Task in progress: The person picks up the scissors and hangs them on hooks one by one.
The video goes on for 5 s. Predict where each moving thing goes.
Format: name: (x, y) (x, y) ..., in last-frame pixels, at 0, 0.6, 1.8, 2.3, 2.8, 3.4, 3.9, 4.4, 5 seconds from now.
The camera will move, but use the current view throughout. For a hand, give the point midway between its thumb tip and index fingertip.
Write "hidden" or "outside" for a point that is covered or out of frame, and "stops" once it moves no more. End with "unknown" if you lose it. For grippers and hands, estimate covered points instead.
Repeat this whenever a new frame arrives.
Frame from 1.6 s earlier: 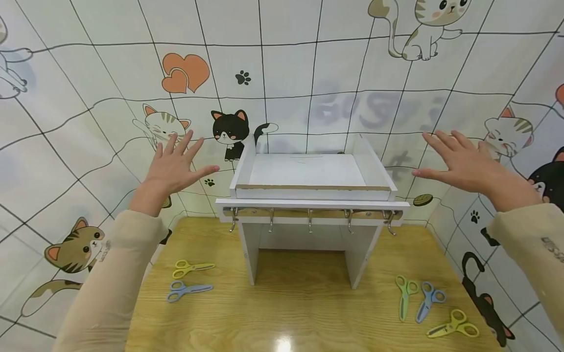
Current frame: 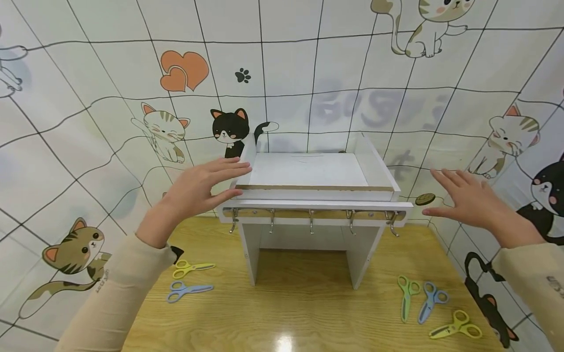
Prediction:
right hand: (431, 190) (432, 204) (439, 256) (446, 274) (449, 290) (465, 311) unknown

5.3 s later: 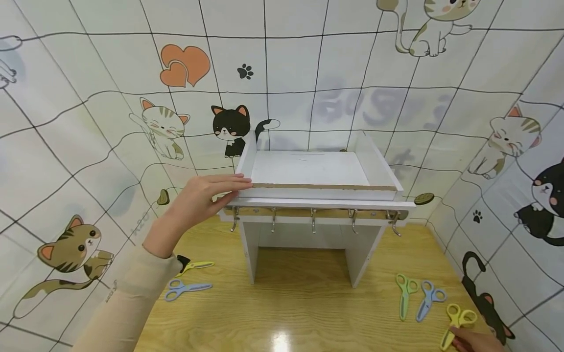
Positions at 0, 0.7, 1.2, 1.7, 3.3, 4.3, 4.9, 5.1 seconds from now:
yellow scissors: (452, 315) (451, 286) (439, 261) (425, 255) (386, 255) (384, 242) stops

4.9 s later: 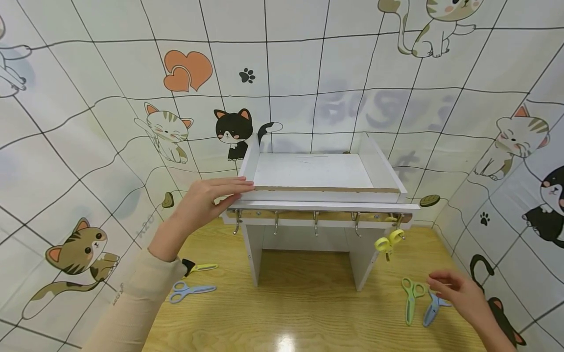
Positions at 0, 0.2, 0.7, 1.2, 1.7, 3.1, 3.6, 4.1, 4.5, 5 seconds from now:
blue scissors: (434, 305) (434, 305) (434, 305) (434, 305) (437, 304) (447, 283) (449, 262) (454, 249) (451, 245) (434, 244)
right hand: (432, 278) (437, 283) (444, 298) (443, 318) (439, 318) (446, 295) (451, 276) (455, 264) (453, 259) (436, 261)

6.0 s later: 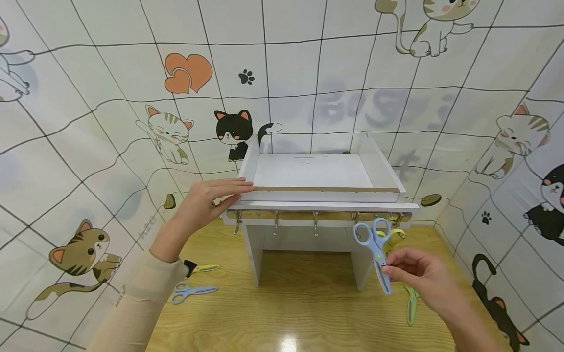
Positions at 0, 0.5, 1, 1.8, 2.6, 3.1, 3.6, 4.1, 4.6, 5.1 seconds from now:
blue scissors: (377, 252) (359, 255) (356, 256) (350, 244) stops
green scissors: (413, 300) (413, 300) (413, 300) (413, 300) (413, 300) (413, 300) (413, 300) (413, 292) (408, 294) (414, 272)
right hand: (388, 269) (372, 270) (370, 270) (381, 272) (406, 284) (419, 289) (420, 308) (418, 316) (417, 313) unknown

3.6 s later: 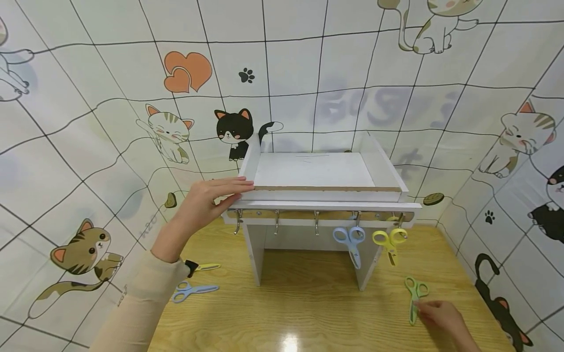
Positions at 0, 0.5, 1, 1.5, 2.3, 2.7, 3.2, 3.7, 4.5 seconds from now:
green scissors: (414, 298) (415, 298) (411, 298) (419, 277) (435, 229) (438, 211) (400, 216) (353, 233) (314, 249)

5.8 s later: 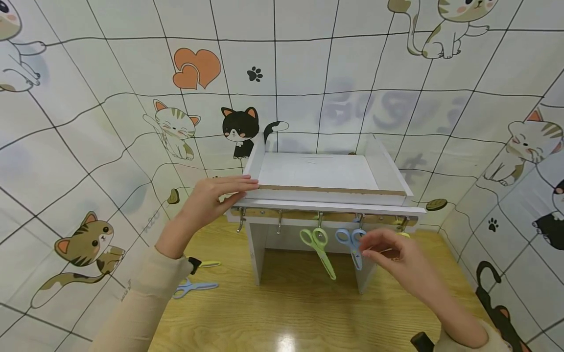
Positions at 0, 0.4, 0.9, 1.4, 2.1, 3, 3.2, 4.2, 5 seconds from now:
blue scissors: (194, 286) (194, 286) (194, 286) (194, 286) (194, 286) (197, 280) (197, 280) (191, 288) (187, 272)
left hand: (254, 190) (254, 190) (254, 191) (194, 205) (186, 288) (198, 285) (199, 287) (196, 292) (192, 275)
right hand: (365, 249) (393, 216) (398, 203) stops

